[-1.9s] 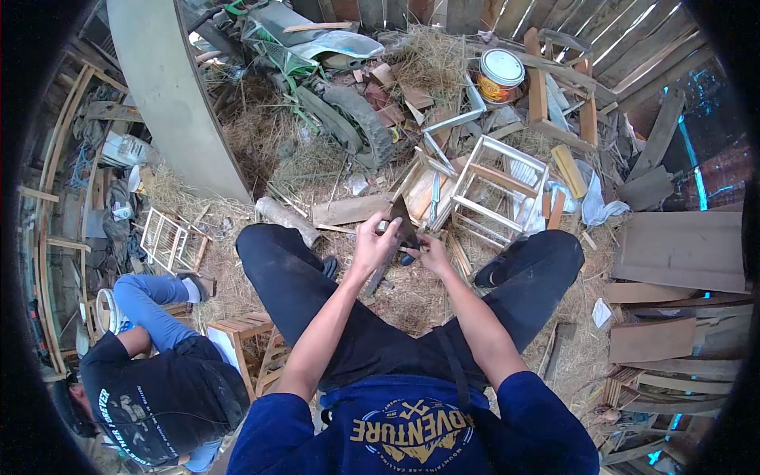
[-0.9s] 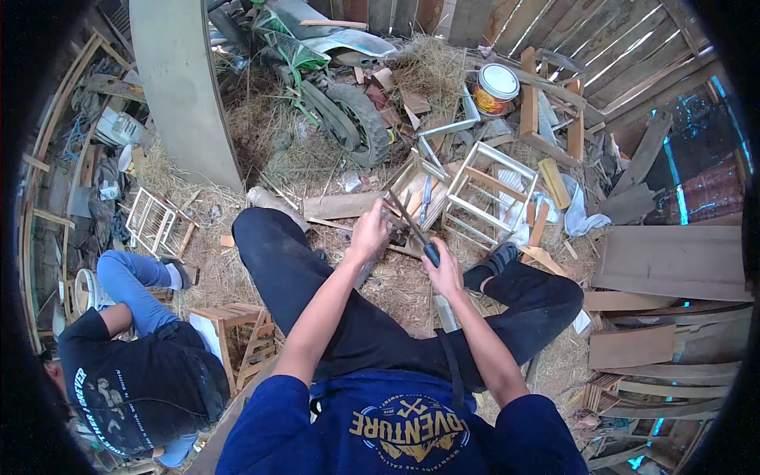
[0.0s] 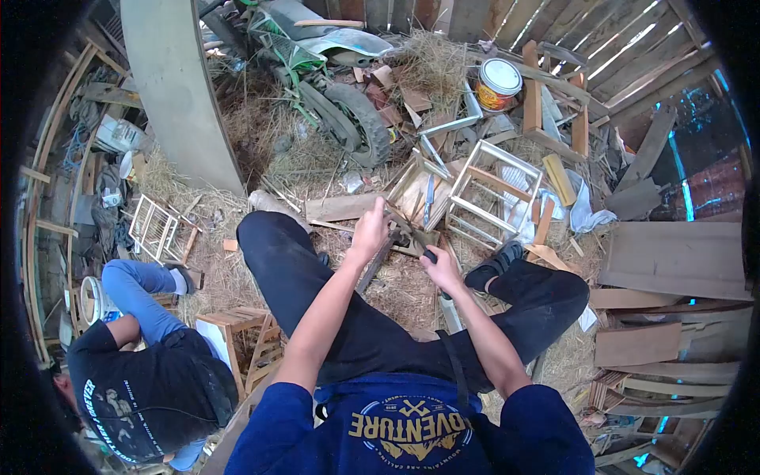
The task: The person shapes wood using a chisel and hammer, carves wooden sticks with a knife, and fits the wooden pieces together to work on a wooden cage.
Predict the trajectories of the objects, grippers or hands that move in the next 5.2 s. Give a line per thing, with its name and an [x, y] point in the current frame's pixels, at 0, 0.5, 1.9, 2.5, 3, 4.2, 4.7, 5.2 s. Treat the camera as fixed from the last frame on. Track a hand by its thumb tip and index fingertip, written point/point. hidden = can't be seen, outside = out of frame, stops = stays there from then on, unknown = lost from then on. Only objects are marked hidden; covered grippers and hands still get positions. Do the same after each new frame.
large knife with dark handle: [414, 236] [413, 242] [413, 235] [420, 244] [412, 236] [422, 244] [430, 248] [417, 243]
dark-handled hammer: [376, 261] [376, 261] [376, 261] [376, 261] [383, 241] [356, 242] [384, 243] [386, 225]
wooden stick: [393, 215] [388, 220] [386, 212] [397, 214] [389, 203] [403, 220] [409, 225] [384, 228]
left hand: [389, 217]/[382, 207] [382, 215]/[370, 209] [383, 211]/[376, 193] [399, 216]/[387, 196] [384, 263]/[374, 251] [359, 261]/[348, 255] [381, 254]/[377, 263] [386, 241]/[381, 245]
right hand: [422, 256]/[428, 245] [421, 261]/[430, 250] [421, 256]/[427, 258] [426, 261]/[430, 264] [423, 259]/[428, 262] [435, 273]/[442, 267] [449, 275]/[455, 266] [445, 270]/[450, 259]

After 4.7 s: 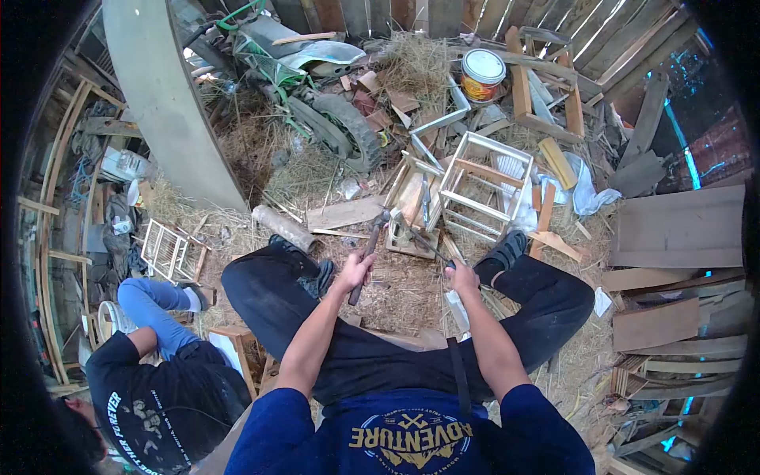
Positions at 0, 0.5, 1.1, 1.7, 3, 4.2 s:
dark-handled hammer: [372, 242] [378, 230] [368, 211] [379, 209] [385, 236] [375, 209]
wooden stick: [404, 224] [380, 230] [378, 250] [401, 220] [386, 253] [397, 238]
left hand: [375, 255]/[373, 264] [382, 242]/[378, 246] [369, 231]/[359, 224] [378, 241]/[371, 241] [384, 258]/[381, 259] [371, 237]/[367, 243]

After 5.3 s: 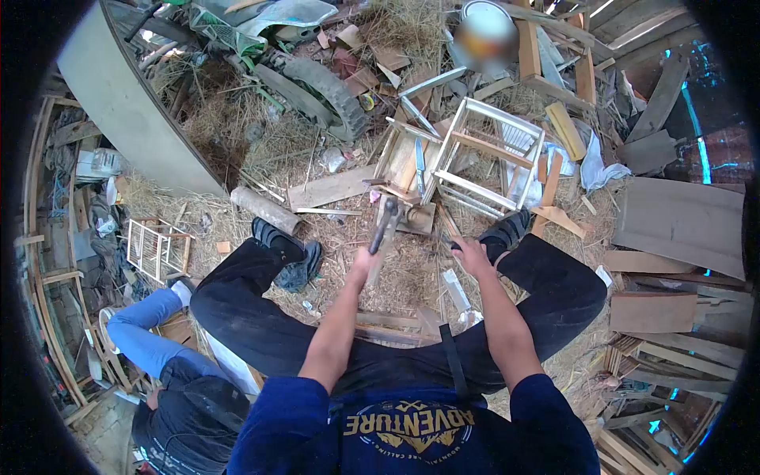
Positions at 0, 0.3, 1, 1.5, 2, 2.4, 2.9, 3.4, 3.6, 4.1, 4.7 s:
large knife with dark handle: [427, 237] [424, 244] [423, 232] [424, 229] [426, 237] [419, 233] [423, 228] [426, 239] [424, 230] [417, 226] [423, 229]
dark-handled hammer: [382, 226] [376, 237] [374, 220] [360, 203] [379, 222] [347, 206] [349, 199] [381, 225] [365, 215] [351, 198] [344, 192]
wooden stick: [381, 253] [378, 274] [387, 240] [387, 224] [387, 255] [389, 223] [383, 210] [377, 261] [387, 224] [379, 209] [396, 215]
left hand: [379, 253]/[374, 259] [373, 260]/[365, 266] [375, 245]/[372, 247] [359, 233]/[356, 237] [373, 247]/[369, 247] [352, 236]/[347, 244] [351, 228]/[346, 236] [370, 246]/[364, 245] [360, 243]/[356, 247] [358, 226]/[355, 238] [349, 225]/[346, 231]
right hand: [453, 253]/[454, 239] [448, 261]/[448, 248] [447, 251]/[450, 240] [446, 249]/[452, 242] [446, 247]/[455, 239] [433, 247]/[447, 243] [454, 248]/[458, 241] stops

